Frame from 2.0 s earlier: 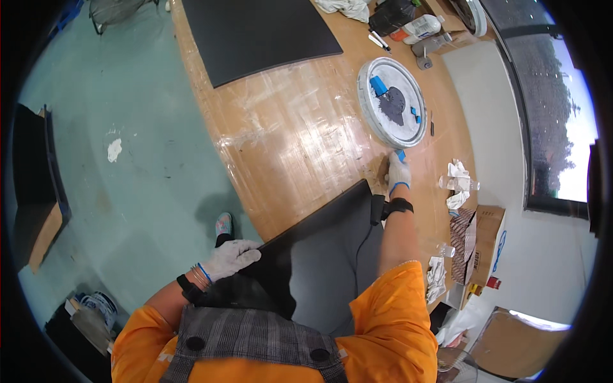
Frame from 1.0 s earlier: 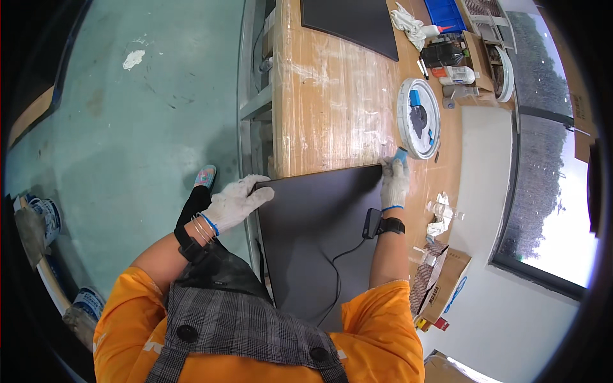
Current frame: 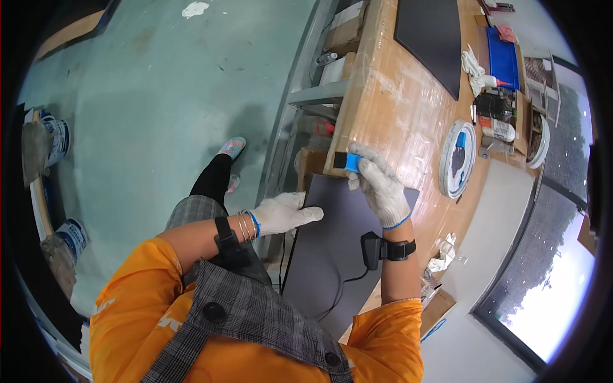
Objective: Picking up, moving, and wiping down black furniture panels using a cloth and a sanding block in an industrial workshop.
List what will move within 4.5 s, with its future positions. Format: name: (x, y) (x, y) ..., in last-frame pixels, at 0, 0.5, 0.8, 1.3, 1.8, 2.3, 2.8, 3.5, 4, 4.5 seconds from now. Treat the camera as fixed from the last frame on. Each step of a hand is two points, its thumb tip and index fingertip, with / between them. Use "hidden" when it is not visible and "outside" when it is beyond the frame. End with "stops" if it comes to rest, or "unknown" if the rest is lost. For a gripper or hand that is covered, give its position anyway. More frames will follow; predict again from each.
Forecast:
long black panel with rectangular cutout: (330, 259) (335, 259) (335, 260) (337, 260) (332, 266) (324, 269) (321, 266) (303, 278) stops
blue sanding block: (350, 162) (328, 145) (316, 158) (309, 157) (331, 164) (325, 166) (356, 174) (376, 183) (404, 191) (428, 195)
left hand: (322, 212)/(308, 208) (324, 214)/(317, 202) (326, 213)/(318, 201) (325, 214)/(316, 200) (327, 215)/(313, 207) (324, 215)/(316, 201) (321, 216)/(312, 208) (311, 198)/(300, 192) (327, 177)/(313, 181) (332, 182)/(304, 183)
right hand: (360, 167)/(355, 145) (329, 148)/(325, 125) (313, 159)/(301, 134) (308, 163)/(295, 140) (327, 172)/(337, 144) (324, 174)/(336, 145) (351, 179)/(367, 157) (375, 187)/(392, 170) (405, 193)/(421, 181) (426, 197)/(439, 188)

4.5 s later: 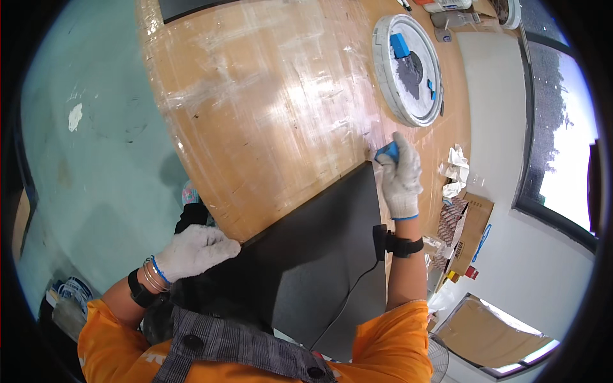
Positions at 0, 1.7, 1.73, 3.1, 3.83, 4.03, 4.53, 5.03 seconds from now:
blue sanding block: (387, 153) (402, 166) (398, 167) (389, 246) (386, 266) (386, 272) (386, 283) (386, 302)
left hand: (238, 249)/(221, 257) (228, 282)/(228, 277) (228, 282)/(227, 276) (202, 229)/(200, 232) (329, 308)/(320, 302) (338, 300)/(327, 296) (334, 288)/(324, 290) (359, 310)/(355, 304)
right hand: (385, 157)/(398, 135) (399, 167)/(410, 146) (397, 169)/(406, 147) (388, 245)/(394, 240) (383, 271)/(389, 263) (386, 278)/(390, 270) (383, 289)/(390, 281) (385, 305)/(390, 301)

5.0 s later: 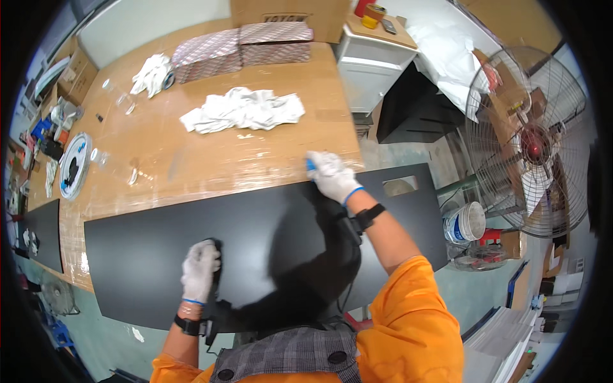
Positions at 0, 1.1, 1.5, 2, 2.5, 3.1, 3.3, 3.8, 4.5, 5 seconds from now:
blue sanding block: (311, 166) (414, 162) (414, 159) (422, 163) (429, 183) (442, 268) (436, 265) (435, 267) (444, 266) (430, 273)
left hand: (212, 248)/(213, 245) (335, 232)/(333, 212) (333, 233)/(331, 212) (333, 232)/(332, 211) (330, 229)/(331, 209) (323, 219)/(322, 200) (323, 217)/(322, 199) stops
right hand: (316, 170)/(315, 158) (414, 156)/(411, 161) (416, 153)/(414, 158) (425, 160)/(425, 156) (431, 183)/(433, 176) (443, 268)/(446, 260) (441, 263)/(439, 260) (439, 266)/(439, 267) (440, 265)/(449, 267) (422, 276)/(431, 274)

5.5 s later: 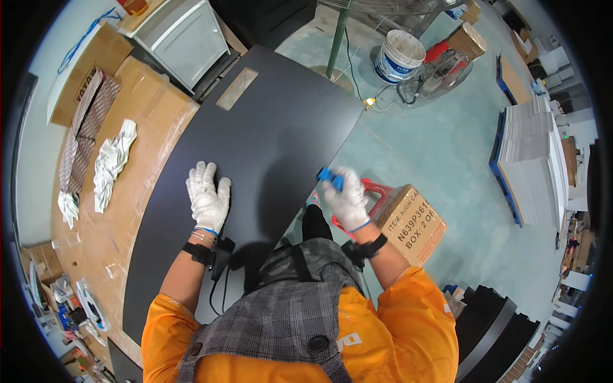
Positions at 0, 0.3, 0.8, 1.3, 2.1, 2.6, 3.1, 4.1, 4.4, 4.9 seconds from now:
blue sanding block: (330, 178) (321, 192) (273, 263) (236, 315) (215, 347) (206, 355) (202, 362) (189, 382) (191, 378) (198, 372)
left hand: (223, 183)/(210, 168) (215, 238)/(214, 229) (172, 298)/(179, 294) (221, 354)/(229, 356) (205, 372)/(211, 375) (206, 376)/(211, 378) (205, 380)/(210, 382) (183, 375)/(187, 376) stops
right hand: (324, 185)/(335, 172) (316, 196)/(327, 185) (276, 257)/(281, 247) (241, 298)/(242, 291) (221, 334)/(224, 330) (212, 345)/(214, 340) (208, 354)/(209, 350) (197, 376)/(195, 375) (199, 370)/(197, 371) (204, 364)/(207, 363)

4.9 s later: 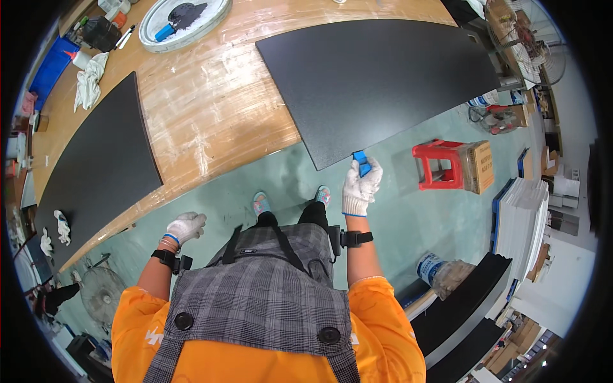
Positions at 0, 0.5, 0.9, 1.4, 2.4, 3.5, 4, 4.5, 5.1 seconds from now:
long black panel with rectangular cutout: (372, 79) (372, 79) (372, 79) (372, 79) (372, 79) (372, 79) (337, 67) (338, 72) (349, 56)
blue sanding block: (361, 163) (374, 153) (405, 137) (448, 115) (441, 53) (233, 10) stops
left hand: (204, 217)/(202, 226) (207, 214)/(204, 223) (230, 191)/(228, 199) (319, 114)/(312, 120) (326, 94)/(325, 111) (320, 90)/(327, 100) (302, 137)/(295, 149) (337, 159)/(301, 150) (310, 75)/(337, 92)
right hand: (350, 166)/(365, 162) (367, 151)/(382, 149) (401, 134)/(413, 136) (446, 112)/(452, 116) (443, 58)/(442, 52) (307, 14)/(310, 29) (440, 107)/(436, 125) (457, 95)/(453, 113) (490, 25)/(482, 23)

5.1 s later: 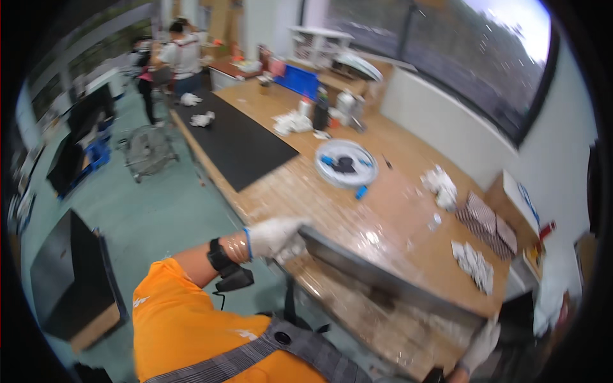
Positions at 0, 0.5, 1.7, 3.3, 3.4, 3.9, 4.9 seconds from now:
long black panel with rectangular cutout: (388, 292) (394, 272) (472, 310) (418, 339) (417, 339) (411, 332) (390, 305)
left hand: (310, 221)/(312, 241) (344, 208)/(358, 190) (441, 250)/(429, 236) (400, 252)/(388, 247) (398, 253)/(387, 248) (394, 258)/(385, 254) (384, 287)/(384, 273)
right hand: (492, 319)/(490, 318) (419, 260)/(438, 247) (537, 330)/(542, 327) outside outside outside (472, 268)/(481, 261)

